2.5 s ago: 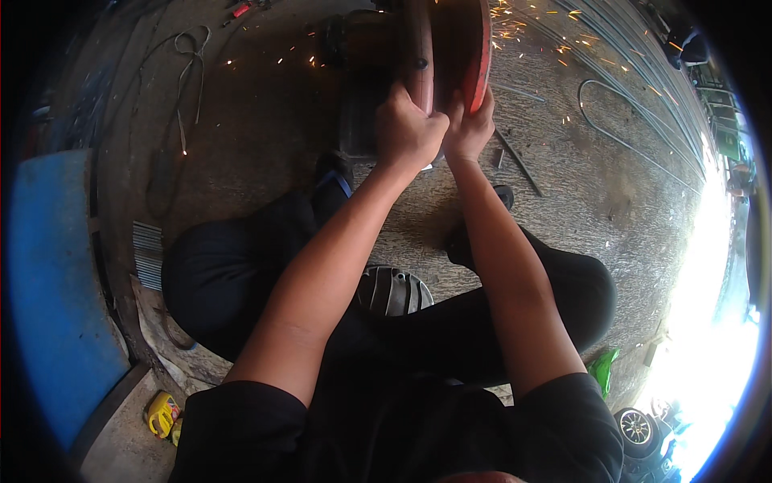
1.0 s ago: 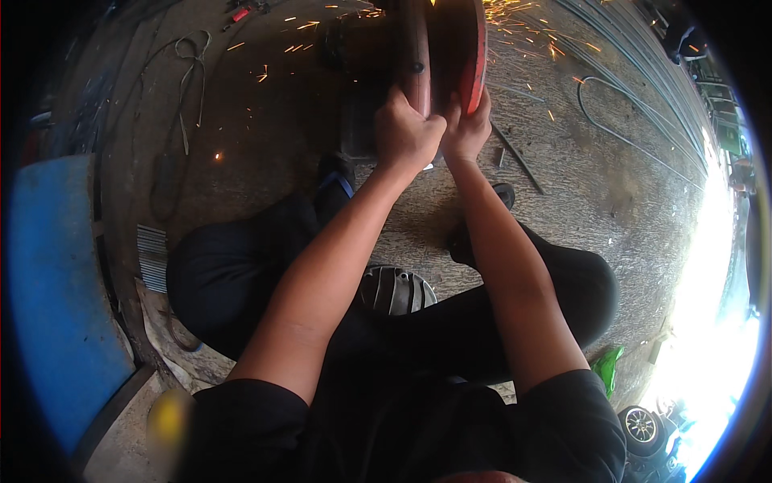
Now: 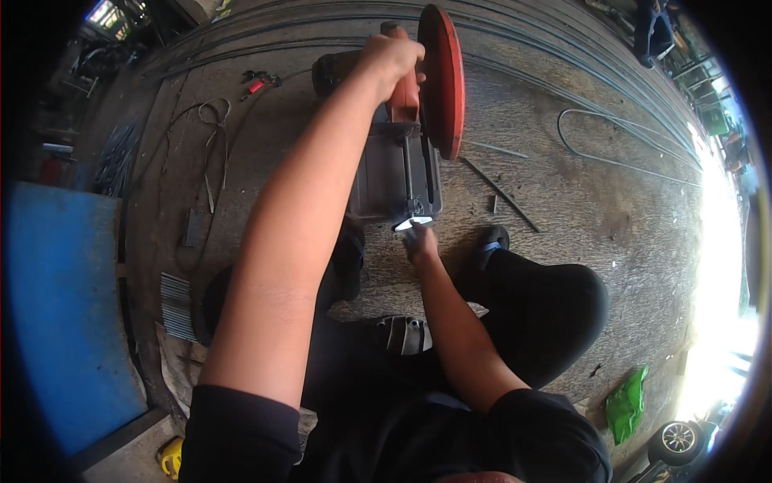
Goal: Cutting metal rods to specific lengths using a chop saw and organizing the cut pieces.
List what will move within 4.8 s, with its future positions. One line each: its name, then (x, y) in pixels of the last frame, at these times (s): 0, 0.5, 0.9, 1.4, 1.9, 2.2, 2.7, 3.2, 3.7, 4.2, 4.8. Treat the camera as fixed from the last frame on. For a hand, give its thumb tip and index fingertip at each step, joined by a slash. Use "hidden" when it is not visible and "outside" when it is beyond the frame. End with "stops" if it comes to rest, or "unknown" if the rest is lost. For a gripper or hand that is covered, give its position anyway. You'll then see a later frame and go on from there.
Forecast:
red chop saw: (425, 85) (437, 83) (429, 88) (440, 97) (427, 96) (433, 100) (435, 105) (439, 87) (439, 78) stops
straight silver metal rod: (495, 149) (495, 149) (495, 149) (495, 149) (495, 149) (495, 149) (495, 149) (495, 149) (525, 126) (561, 56) outside
left hand: (433, 57)/(424, 55) (421, 43)/(417, 46) (416, 45)/(412, 48) (425, 44)/(417, 39) (416, 46)/(409, 41) (421, 46)/(414, 44) (415, 50)/(412, 57) (412, 50)/(405, 48) (406, 50)/(396, 51) (499, 91)/(482, 72) (402, 3)/(413, 6)
right hand: (423, 220)/(421, 222) (402, 229)/(406, 224) (403, 233)/(402, 233) (403, 228)/(416, 226) (420, 223)/(414, 226) (355, 265)/(357, 264) (394, 238)/(405, 230) (473, 151)/(471, 154) (514, 125)/(513, 127) (558, 52)/(551, 60) (512, 30)/(495, 15)

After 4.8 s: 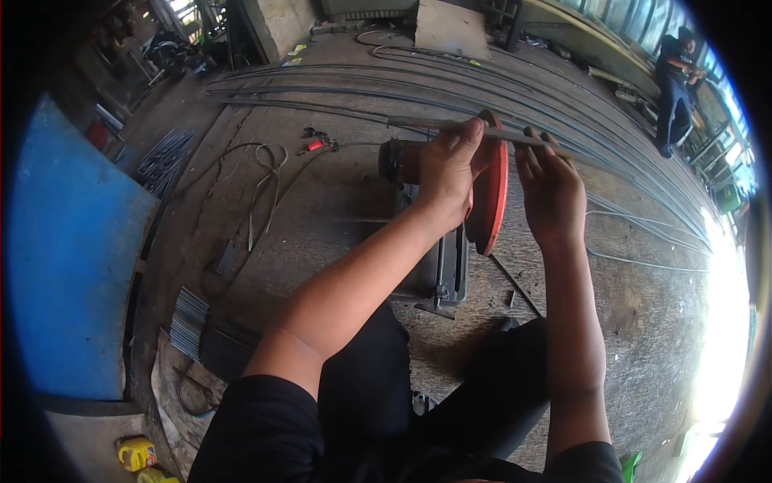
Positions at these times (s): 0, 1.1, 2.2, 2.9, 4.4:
red chop saw: (479, 187) (479, 187) (466, 168) stops
straight silver metal rod: (497, 133) (529, 162) (517, 255) (511, 260) (519, 251)
left hand: (474, 122)/(480, 125) (501, 146)/(500, 145) (452, 140)/(435, 133) stops
right hand: (550, 153)/(538, 136) (512, 170)/(508, 153) (482, 254)/(473, 268) (475, 255)/(469, 269) (482, 258)/(482, 257)

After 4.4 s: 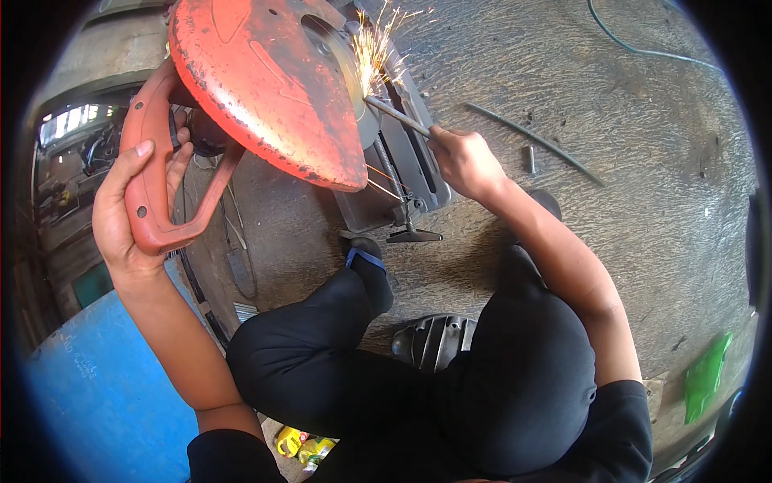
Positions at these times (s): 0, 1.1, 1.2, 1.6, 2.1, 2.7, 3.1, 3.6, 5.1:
right hand: (434, 144)/(435, 141) (425, 141)/(429, 162) (426, 142)/(431, 159) (429, 140)/(436, 148) (429, 141)/(438, 144) (434, 135)/(437, 154) (428, 144)/(434, 151) (431, 146)/(436, 145) (425, 152)/(428, 147)

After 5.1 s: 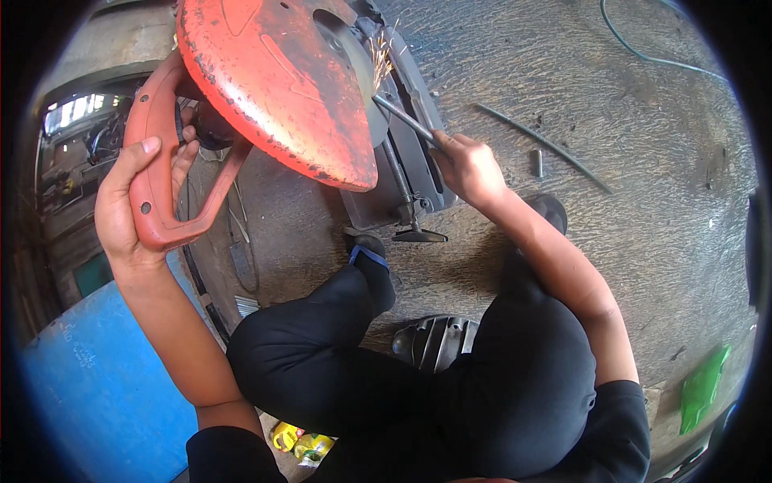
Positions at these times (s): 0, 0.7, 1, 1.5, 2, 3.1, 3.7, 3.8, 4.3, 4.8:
straight silver metal rod: (452, 155) (443, 175) (447, 173) (453, 169) (448, 167) (450, 170) (451, 169) (448, 169) (441, 173) (488, 115)
right hand: (436, 152)/(439, 148) (424, 157)/(423, 176) (425, 159)/(437, 164) (444, 146)/(431, 165) (429, 151)/(435, 157) (430, 151)/(428, 166) (436, 145)/(424, 153) (439, 145)/(421, 161) (424, 154)/(424, 168) (457, 109)/(463, 113)

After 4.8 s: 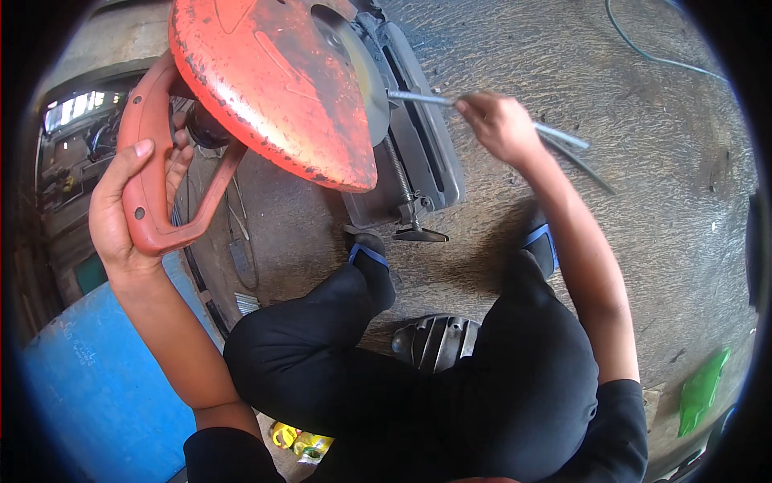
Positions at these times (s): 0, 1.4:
straight silver metal rod: (489, 112) (496, 89)
right hand: (457, 107)/(463, 110) (447, 87)/(457, 81)

